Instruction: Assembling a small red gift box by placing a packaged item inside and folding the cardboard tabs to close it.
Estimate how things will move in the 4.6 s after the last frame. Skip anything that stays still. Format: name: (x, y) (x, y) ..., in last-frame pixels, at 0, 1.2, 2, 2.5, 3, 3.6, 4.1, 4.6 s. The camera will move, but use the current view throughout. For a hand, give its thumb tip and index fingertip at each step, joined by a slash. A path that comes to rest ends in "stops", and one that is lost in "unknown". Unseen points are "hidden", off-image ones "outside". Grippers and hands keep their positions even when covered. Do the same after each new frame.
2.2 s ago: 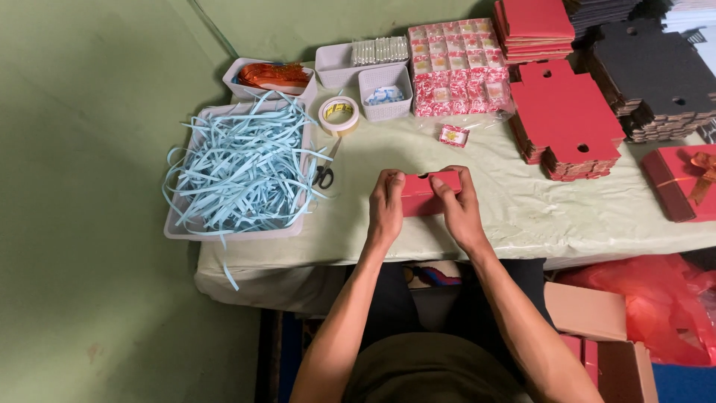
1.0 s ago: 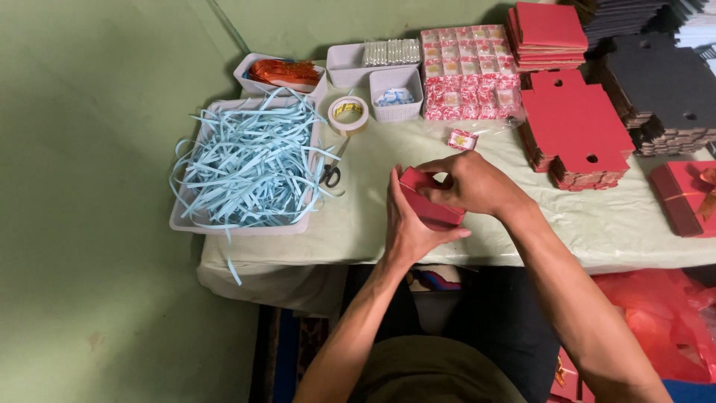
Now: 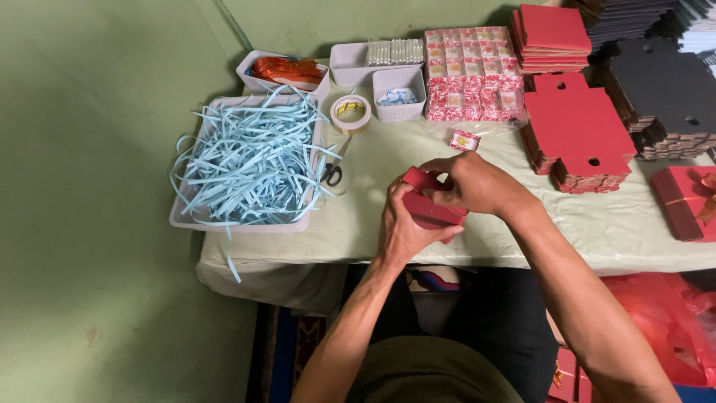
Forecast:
left hand: (459, 230)/(411, 187) (431, 220)/(413, 188) (410, 189)/(400, 182) (410, 185)/(405, 176) (411, 187)/(405, 178) (407, 185)/(402, 179) (410, 188)/(397, 177) (410, 185)/(398, 173)

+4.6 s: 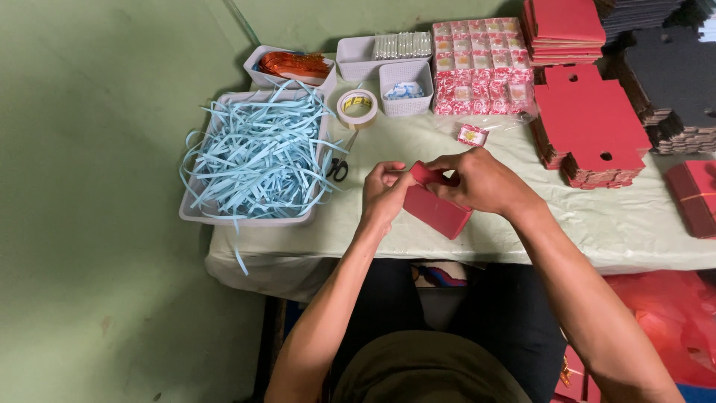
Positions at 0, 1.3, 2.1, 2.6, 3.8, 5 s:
left hand: (416, 179)/(405, 168) (414, 181)/(404, 165) (415, 181)/(405, 166) (415, 179)/(406, 162) (412, 183)/(415, 183) (418, 198)/(421, 183)

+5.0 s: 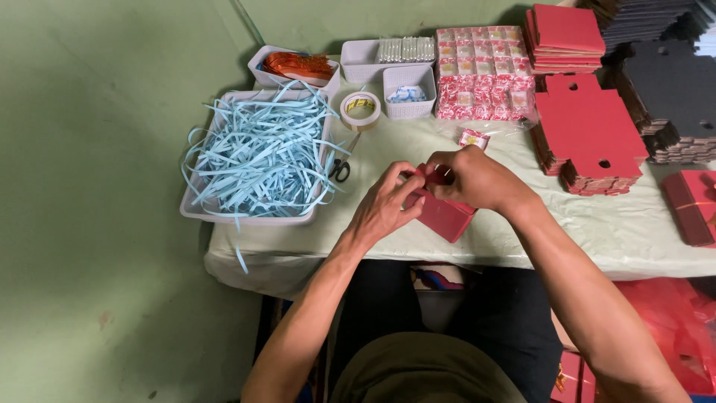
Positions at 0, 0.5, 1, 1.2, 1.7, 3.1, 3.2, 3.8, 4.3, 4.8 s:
left hand: (420, 199)/(424, 185) (432, 209)/(424, 188) (456, 222)/(439, 198) stops
right hand: (434, 191)/(427, 174) (435, 189)/(431, 178) (460, 204)/(439, 182) (459, 208)/(439, 185) (466, 208)/(445, 184) (467, 211)/(449, 189) (467, 211)/(451, 190) (460, 207)/(448, 188) stops

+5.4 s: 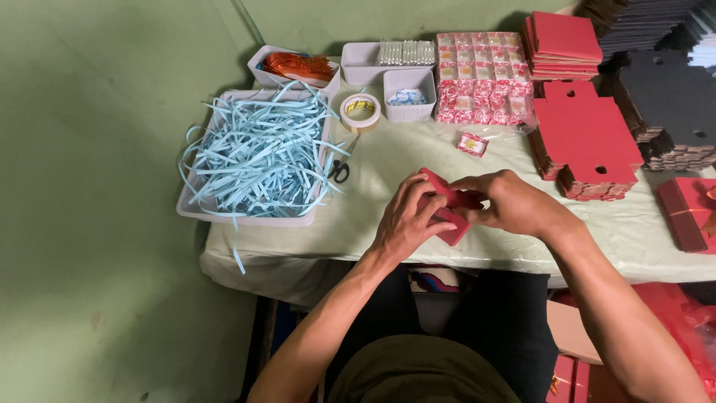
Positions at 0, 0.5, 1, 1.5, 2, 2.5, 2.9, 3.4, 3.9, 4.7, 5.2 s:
left hand: (455, 223)/(442, 202) (456, 222)/(443, 201) (454, 220)/(446, 186) (439, 205)/(428, 170) (420, 200)/(424, 185) (415, 211)/(423, 211) (418, 210)/(424, 210) (420, 209)/(426, 208) (425, 221)/(419, 209) (448, 227)/(417, 193) (433, 213)/(408, 190)
right hand: (463, 214)/(455, 194) (459, 214)/(451, 191) (455, 221)/(458, 190) (453, 223)/(453, 197) (450, 233)/(469, 198) (458, 217)/(463, 215) (460, 216)/(464, 214) (461, 212)/(465, 209) (459, 220)/(479, 200) (449, 224)/(464, 199) (457, 217)/(469, 197)

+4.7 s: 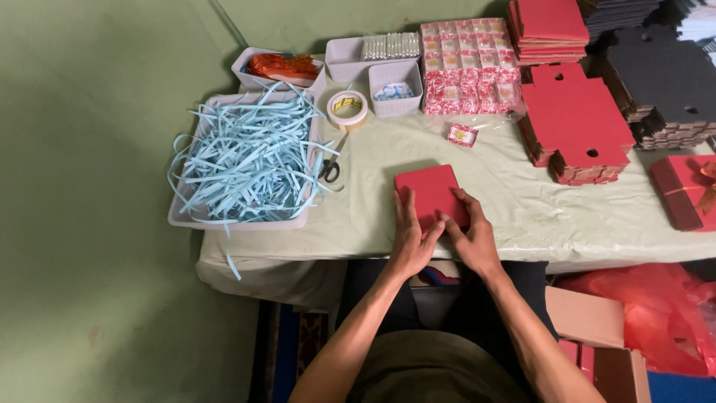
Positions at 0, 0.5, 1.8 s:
left hand: (442, 220)/(409, 188) (426, 208)/(400, 185) (412, 192)/(406, 166)
right hand: (442, 217)/(456, 192) (450, 210)/(462, 189) (458, 208)/(472, 182)

